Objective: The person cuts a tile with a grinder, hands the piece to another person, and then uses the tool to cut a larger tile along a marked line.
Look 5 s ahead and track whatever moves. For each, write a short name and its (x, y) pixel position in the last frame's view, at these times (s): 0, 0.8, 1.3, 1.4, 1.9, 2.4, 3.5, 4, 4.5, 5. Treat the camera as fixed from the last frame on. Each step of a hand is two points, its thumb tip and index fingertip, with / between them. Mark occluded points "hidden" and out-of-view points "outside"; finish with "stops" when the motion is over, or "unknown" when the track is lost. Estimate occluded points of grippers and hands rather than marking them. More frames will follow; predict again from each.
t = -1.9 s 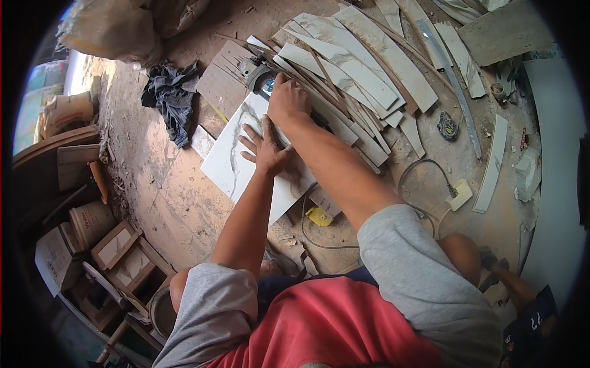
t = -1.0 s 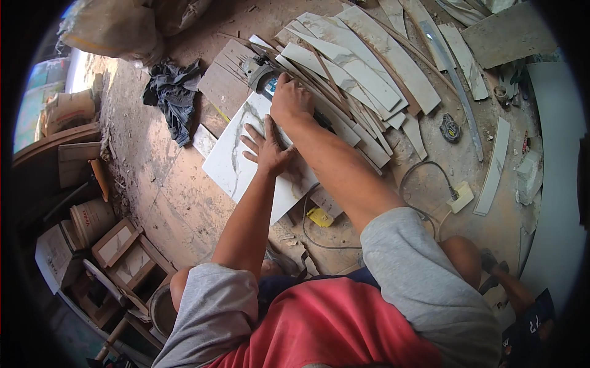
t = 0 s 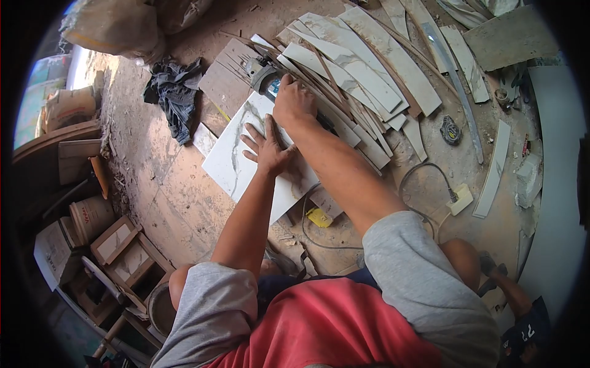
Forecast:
angle grinder: (273, 87) (274, 89) (277, 89) (277, 89) (279, 92) (281, 93) (283, 94) stops
right hand: (282, 100)/(293, 82) (285, 98)/(295, 82) (287, 98)/(297, 84) (287, 99)/(298, 84) (288, 101)/(300, 86) (291, 102)/(299, 88) (289, 107)/(303, 89) (295, 106)/(303, 91) stops

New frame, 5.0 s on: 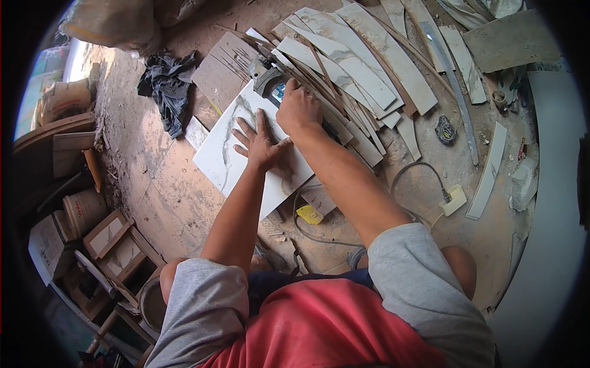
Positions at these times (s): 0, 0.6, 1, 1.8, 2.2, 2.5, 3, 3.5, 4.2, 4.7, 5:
angle grinder: (278, 92) (280, 94) (281, 94) (283, 96) (285, 98) (285, 99) (287, 99) (288, 101) (290, 102) stops
right hand: (289, 102)/(297, 86) (291, 103)/(299, 87) (291, 104)/(300, 86) (294, 106)/(302, 90) (296, 108)/(304, 93) (297, 109)/(305, 93) (298, 110)/(306, 94) (299, 112)/(307, 95) (301, 114)/(310, 97) stops

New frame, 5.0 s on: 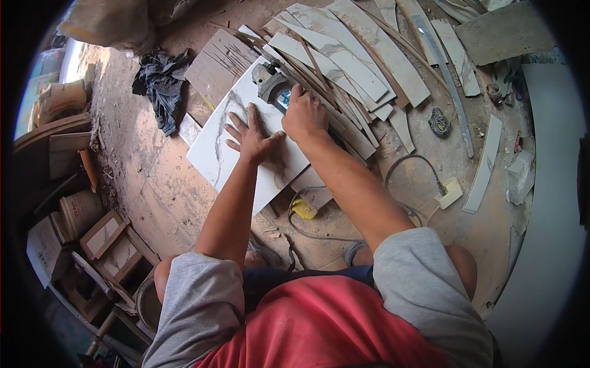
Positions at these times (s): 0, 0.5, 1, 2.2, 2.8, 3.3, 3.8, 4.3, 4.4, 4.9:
angle grinder: (284, 98) (284, 98) (286, 100) (290, 102) (291, 104) (292, 105) (293, 106) stops

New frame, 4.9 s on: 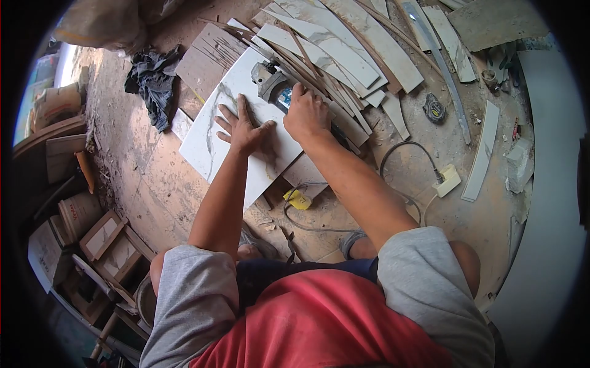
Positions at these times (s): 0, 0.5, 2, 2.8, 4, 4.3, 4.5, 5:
angle grinder: (286, 97) (287, 98) (291, 101) (293, 103) (296, 106) stops
right hand: (295, 108)/(304, 92) (297, 109)/(305, 92) (301, 112)/(309, 95) (302, 114)/(310, 97) (305, 118)/(313, 99) (307, 116)/(314, 99) unknown

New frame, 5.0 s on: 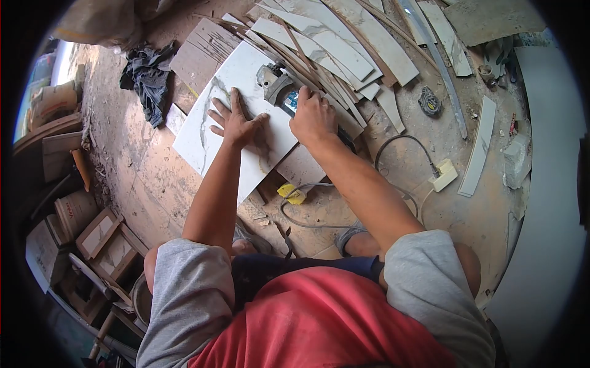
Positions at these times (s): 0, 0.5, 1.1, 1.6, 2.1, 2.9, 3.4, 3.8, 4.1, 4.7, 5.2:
angle grinder: (292, 100) (293, 101) (294, 103) (296, 104) (297, 105) (300, 108) (301, 110) (303, 112) (305, 114) (307, 115) (326, 116)
right hand: (302, 112)/(310, 94) (301, 113)/(310, 94) (302, 117)/(312, 96) (303, 118)/(313, 98) (308, 116)/(315, 100) (307, 123)/(317, 100) (311, 122)/(319, 103) (313, 122)/(320, 105) (311, 127)/(321, 104) (316, 123)/(323, 107) (323, 130)/(340, 112)

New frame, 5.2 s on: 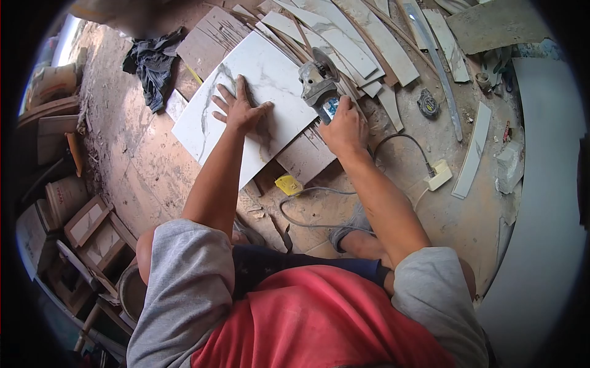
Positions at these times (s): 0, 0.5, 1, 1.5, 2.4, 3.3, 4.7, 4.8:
angle grinder: (331, 108) (273, 60) (248, 46) (248, 46) (248, 45) (248, 46) (251, 50) (252, 51)
right hand: (327, 121)/(344, 105) (275, 75)/(290, 53) (257, 57)/(266, 43) (257, 56)/(267, 43) (255, 60)/(268, 41) (255, 60)/(268, 40) (260, 61)/(272, 42) (260, 61)/(272, 42)

